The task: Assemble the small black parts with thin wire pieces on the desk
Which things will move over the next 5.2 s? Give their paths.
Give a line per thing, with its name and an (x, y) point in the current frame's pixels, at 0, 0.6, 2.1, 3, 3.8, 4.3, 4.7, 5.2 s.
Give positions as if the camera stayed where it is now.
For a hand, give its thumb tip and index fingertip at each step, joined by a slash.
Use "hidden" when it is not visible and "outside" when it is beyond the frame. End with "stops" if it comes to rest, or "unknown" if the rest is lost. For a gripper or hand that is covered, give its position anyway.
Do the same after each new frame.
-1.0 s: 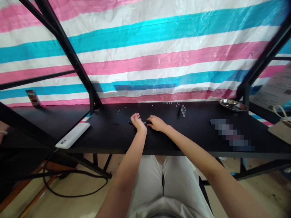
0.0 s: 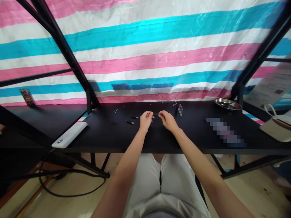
small black part with gray tip: (156, 115) (156, 115) (156, 120) (178, 114) (182, 115) stops
small black part with gray tip: (130, 122) (130, 122) (130, 122) (130, 122) (130, 122) (130, 122) (133, 122) (136, 121)
left hand: (153, 112)/(153, 114) (153, 113)/(153, 116) (155, 112)/(154, 120) (155, 115)/(157, 121) (155, 115)/(156, 122) (156, 115)/(157, 121) (136, 115)/(138, 114) (133, 122)/(135, 122)
right hand: (160, 116)/(158, 116) (159, 116)/(158, 117) (156, 121)/(157, 122) (176, 115)/(177, 116) (180, 117)/(182, 117) (179, 117)/(187, 115) (183, 111)/(185, 110) (169, 114)/(168, 112)

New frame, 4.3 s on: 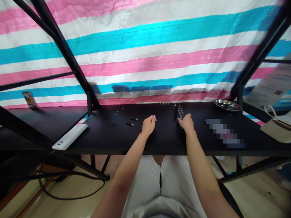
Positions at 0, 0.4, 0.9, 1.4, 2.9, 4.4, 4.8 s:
small black part with gray tip: (130, 124) (133, 124) (136, 123) (159, 118) (156, 119) (172, 116) (178, 116)
left hand: (155, 116)/(157, 122) (136, 116)/(138, 115) (133, 123)/(135, 123) (157, 120)/(159, 120) (152, 118)/(152, 121) (153, 123)/(155, 119) (153, 123)/(155, 121)
right hand: (179, 119)/(186, 116) (182, 113)/(185, 111) (168, 115)/(167, 113) (160, 119)/(160, 122) (158, 122)/(157, 119) (170, 118)/(172, 119) (176, 117)/(177, 118)

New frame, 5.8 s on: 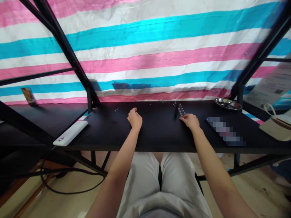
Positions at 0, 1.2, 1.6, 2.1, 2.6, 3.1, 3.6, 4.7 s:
small black part with gray tip: hidden (143, 113) (161, 120) (161, 120) (161, 121) (179, 118) (186, 119) (184, 121)
left hand: (137, 114)/(138, 109) (142, 115)/(143, 114) (158, 121)/(161, 121) (159, 120)/(158, 119) (161, 123)/(160, 120) (159, 119)/(158, 117) (174, 121)/(174, 120) (178, 120)/(170, 112)
right hand: (180, 118)/(183, 119) (175, 115)/(179, 120) (162, 122)/(163, 123) (164, 121)/(163, 121) (164, 124)/(161, 122) (178, 120)/(179, 120) (185, 121)/(187, 122) (181, 122)/(186, 122)

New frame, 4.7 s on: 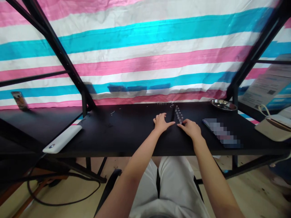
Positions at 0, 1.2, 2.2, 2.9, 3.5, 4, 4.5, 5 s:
small black part with gray tip: (181, 124) (181, 122) (178, 122) (170, 117) (156, 117) (154, 120) (152, 124) (150, 123)
left hand: (174, 123)/(167, 115) (172, 120)/(172, 119) (164, 113)/(162, 113) (156, 113)/(155, 112) (145, 115)/(143, 116) (145, 117)/(144, 117) (151, 121)/(149, 120) (156, 125)/(153, 125)
right hand: (178, 124)/(183, 124) (179, 123)/(181, 124) (176, 123)/(178, 125) (172, 120)/(168, 117) (158, 121)/(156, 118) (157, 123)/(154, 120) (155, 125)/(154, 119) (155, 125)/(153, 121)

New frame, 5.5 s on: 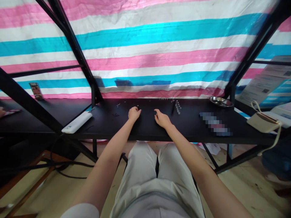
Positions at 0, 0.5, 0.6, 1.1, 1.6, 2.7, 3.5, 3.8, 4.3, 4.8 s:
small black part with gray tip: (179, 113) hidden hidden hidden hidden hidden hidden (179, 112) (162, 113) (161, 113)
left hand: (140, 111)/(139, 112) (139, 112)/(138, 113) (139, 113)/(138, 113) (139, 113)/(137, 113) (139, 112)/(137, 113) (171, 115)/(172, 106) (160, 113)/(160, 112) (155, 111)/(154, 110) (154, 111)/(154, 110) (156, 113)/(156, 111)
right hand: (156, 116)/(154, 110) (169, 107)/(169, 104) (175, 105)/(175, 103) (181, 111)/(185, 106) (179, 113)/(184, 109) (177, 113)/(180, 112) (178, 114)/(180, 113) (178, 112)/(179, 112) (165, 114)/(165, 115) (165, 115)/(165, 115)

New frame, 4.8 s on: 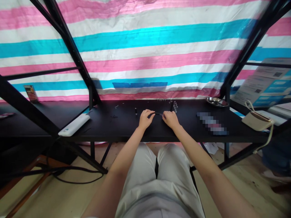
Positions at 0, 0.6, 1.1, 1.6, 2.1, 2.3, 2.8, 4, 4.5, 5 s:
small black part with gray tip: (159, 114) (158, 116) (155, 116) (149, 114) (139, 111) stops
left hand: (154, 114)/(155, 112) (157, 118)/(157, 116) (158, 118)/(157, 118) (152, 114)/(151, 114) (141, 113)/(140, 113) (141, 113)/(140, 114) (141, 113)/(140, 114) (149, 116)/(148, 120) (153, 118)/(154, 113) (154, 118)/(156, 116)
right hand: (163, 116)/(164, 116) (162, 117)/(161, 118) (158, 118)/(160, 120) (158, 118)/(156, 116) (159, 118)/(157, 118) (160, 117)/(158, 117) (178, 108)/(177, 108) (172, 109)/(171, 108) (168, 111)/(166, 110) (157, 119)/(154, 118)

